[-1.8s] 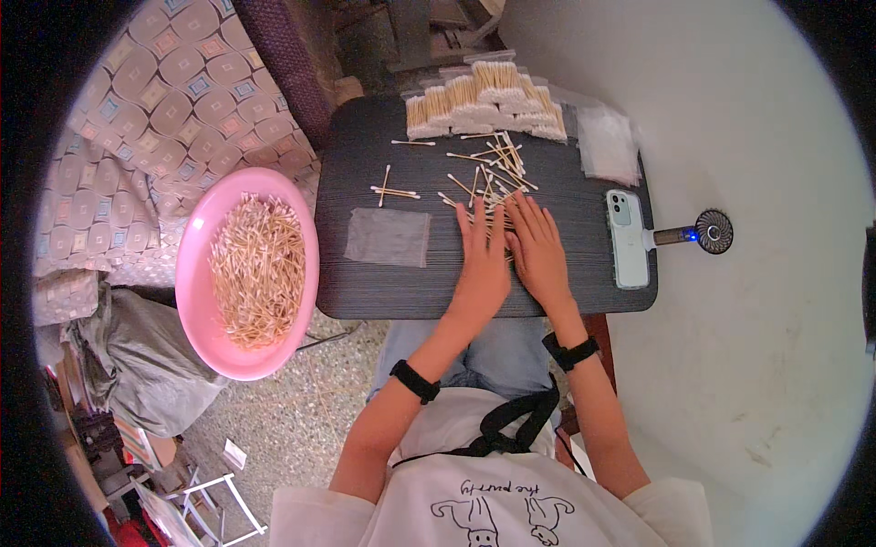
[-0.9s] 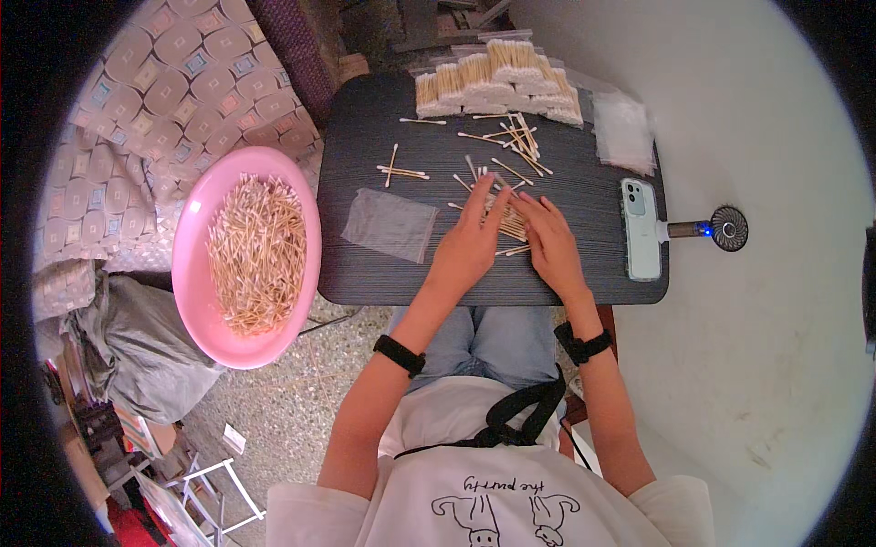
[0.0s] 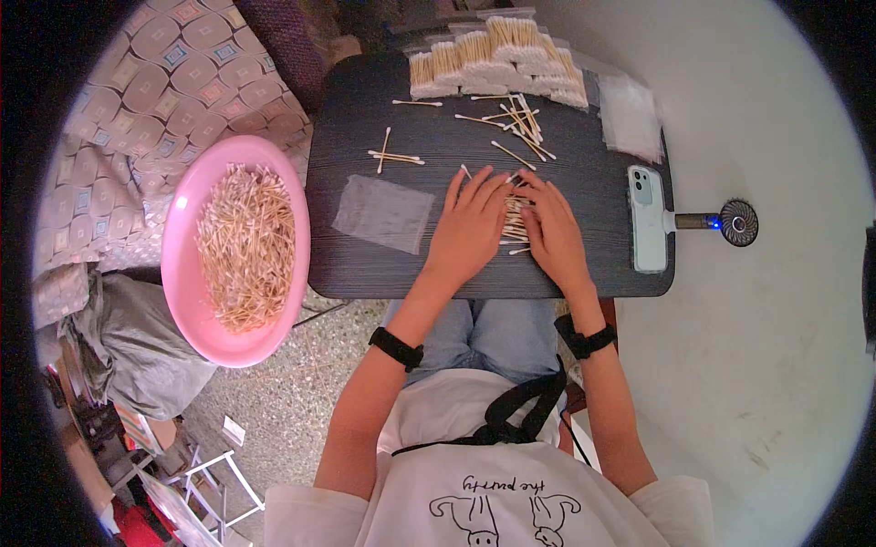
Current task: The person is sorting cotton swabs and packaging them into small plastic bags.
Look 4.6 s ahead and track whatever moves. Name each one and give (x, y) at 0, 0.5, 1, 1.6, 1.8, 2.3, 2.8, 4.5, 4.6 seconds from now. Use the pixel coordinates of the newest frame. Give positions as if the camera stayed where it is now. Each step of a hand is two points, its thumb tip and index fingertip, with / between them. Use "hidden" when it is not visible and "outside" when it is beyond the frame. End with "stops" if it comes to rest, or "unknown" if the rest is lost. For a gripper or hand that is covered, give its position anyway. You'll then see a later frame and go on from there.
left hand: (504, 209)/(508, 181) (502, 203)/(502, 171) (496, 199)/(495, 177) (523, 227)/(508, 179) (528, 230)/(509, 177) (524, 229)/(503, 180) (496, 221)/(503, 181) (492, 211)/(500, 185) (492, 211)/(499, 184)

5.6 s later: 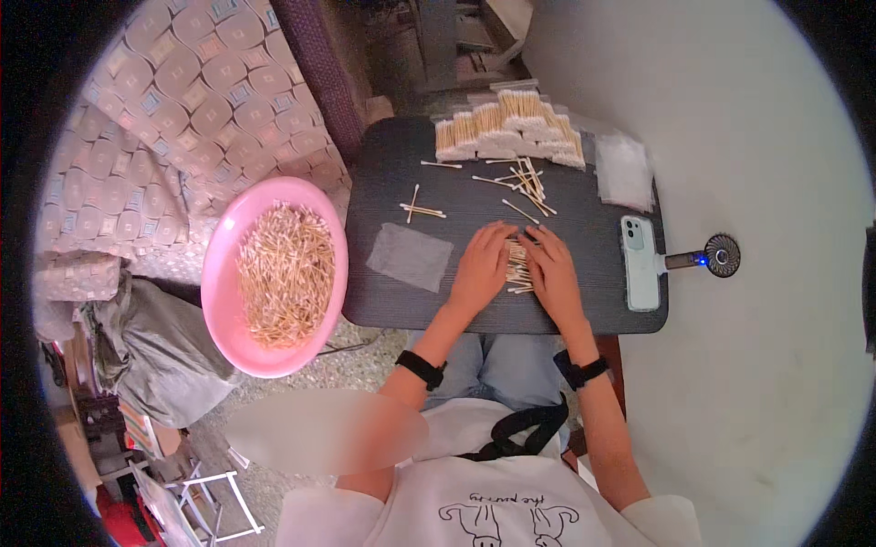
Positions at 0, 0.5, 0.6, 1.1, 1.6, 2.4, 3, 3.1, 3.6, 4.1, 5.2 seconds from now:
left hand: (506, 249)/(512, 227) (504, 263)/(518, 231) (501, 266)/(517, 231) (512, 264)/(519, 230) (515, 256)/(518, 235) (519, 237)/(514, 231) (530, 250)/(522, 233) (527, 245)/(518, 233) (525, 234)/(521, 227) (518, 231)/(516, 221) (525, 252)/(516, 221)
right hand: (529, 258)/(521, 237) (538, 258)/(529, 234) (535, 258)/(526, 235) (526, 259)/(521, 239) (526, 259)/(522, 240) (528, 238)/(529, 235) (527, 242)/(529, 233) (529, 236)/(531, 231) (530, 243)/(532, 234) (536, 235)/(537, 227) (529, 250)/(529, 223)

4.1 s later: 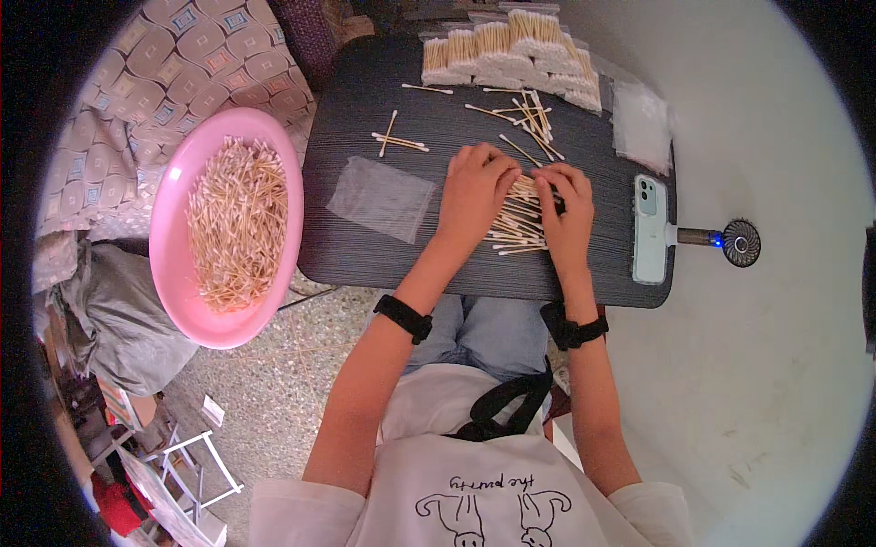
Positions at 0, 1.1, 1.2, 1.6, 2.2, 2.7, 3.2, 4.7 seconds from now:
left hand: (516, 175)/(515, 163) (522, 200)/(515, 163) (519, 199)/(512, 160) (508, 225)/(504, 181) (512, 209)/(509, 166) (509, 234)/(502, 186) (507, 244)/(495, 198) (501, 234)/(508, 191)
right hand: (538, 182)/(539, 173) (527, 199)/(530, 167) (527, 197)/(529, 169) (520, 215)/(526, 178) (520, 204)/(523, 173) (517, 219)/(520, 187) (513, 214)/(520, 181) (539, 220)/(545, 180)

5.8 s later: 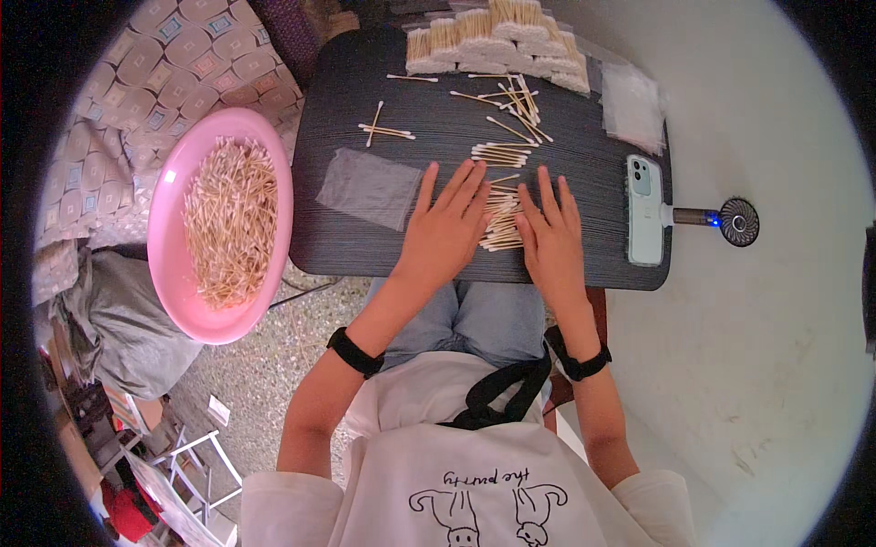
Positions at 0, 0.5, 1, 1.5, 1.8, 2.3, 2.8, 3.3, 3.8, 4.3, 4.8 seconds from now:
left hand: (486, 217)/(484, 183) (470, 222)/(472, 187) (483, 220)/(482, 180) (476, 216)/(469, 181) (482, 210)/(470, 173) (481, 217)/(471, 175) (484, 218)/(478, 171) (496, 221)/(483, 172) (491, 245)/(477, 192) (511, 228)/(498, 174) (496, 258)/(494, 205)
right hand: (516, 218)/(523, 187) (517, 208)/(525, 179) (509, 211)/(513, 175) (533, 221)/(533, 183) (528, 214)/(524, 180) (552, 215)/(547, 182) (522, 206)/(515, 170) (518, 208)/(524, 172) (507, 213)/(513, 172) (520, 234)/(532, 191) (517, 221)/(522, 182)

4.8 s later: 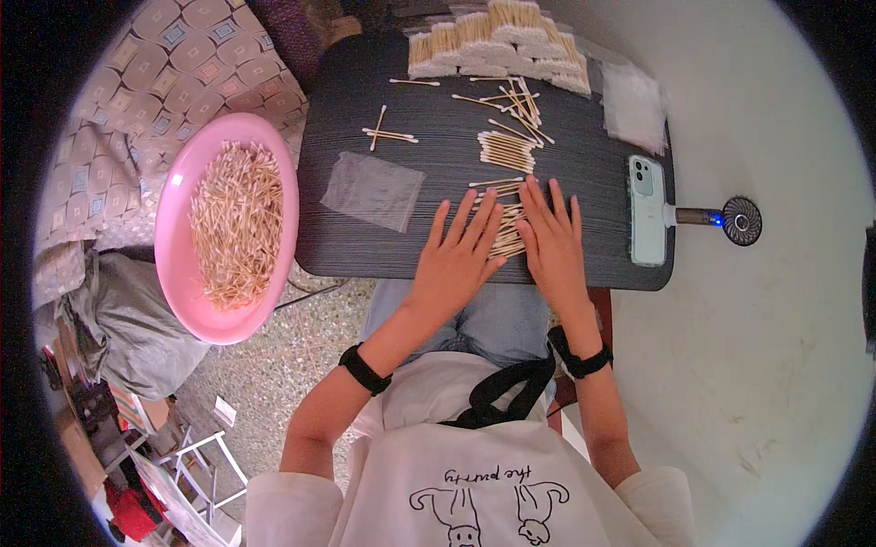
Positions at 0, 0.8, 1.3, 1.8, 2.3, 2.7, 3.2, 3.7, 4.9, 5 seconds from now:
left hand: (500, 260)/(498, 208) (501, 219)/(483, 171) (495, 203)/(482, 156) (497, 201)/(490, 157) (495, 215)/(496, 185) (496, 209)/(497, 172) (498, 200)/(493, 158) (506, 177)/(503, 138) (500, 168)/(490, 132) (500, 167)/(488, 131)
right hand: (520, 224)/(525, 185) (520, 211)/(538, 176) (533, 202)/(554, 168) (522, 202)/(535, 163) (518, 213)/(522, 186) (515, 211)/(526, 175) (520, 203)/(528, 169) (514, 181)/(529, 145) (513, 173)/(520, 139) (515, 172)/(522, 138)

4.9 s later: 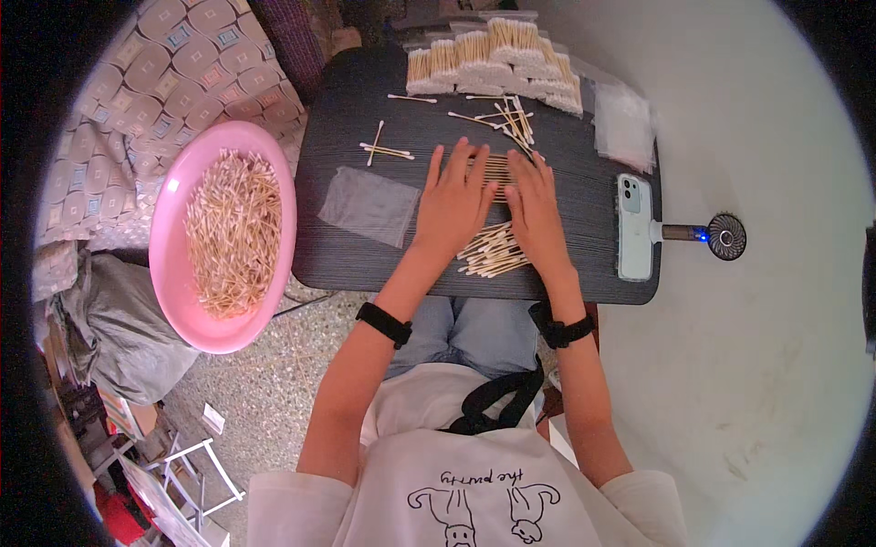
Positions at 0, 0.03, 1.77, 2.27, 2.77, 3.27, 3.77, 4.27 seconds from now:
pile of cotton swabs: (495, 230) (496, 230) (499, 233) (503, 247) (497, 247) stops
left hand: (492, 184)/(483, 148) (491, 183)/(481, 148) (500, 191)/(483, 144) (494, 282)/(497, 238) (485, 274)/(488, 232) (469, 269)/(472, 228) (475, 260)/(472, 216) (476, 258)/(467, 213)
right hand: (504, 190)/(511, 156) (506, 189)/(513, 155) (516, 186)/(522, 162) (513, 257)/(514, 220) (504, 261)/(513, 223) (508, 257)/(515, 225) (507, 253)/(511, 221) (522, 255)/(519, 224)

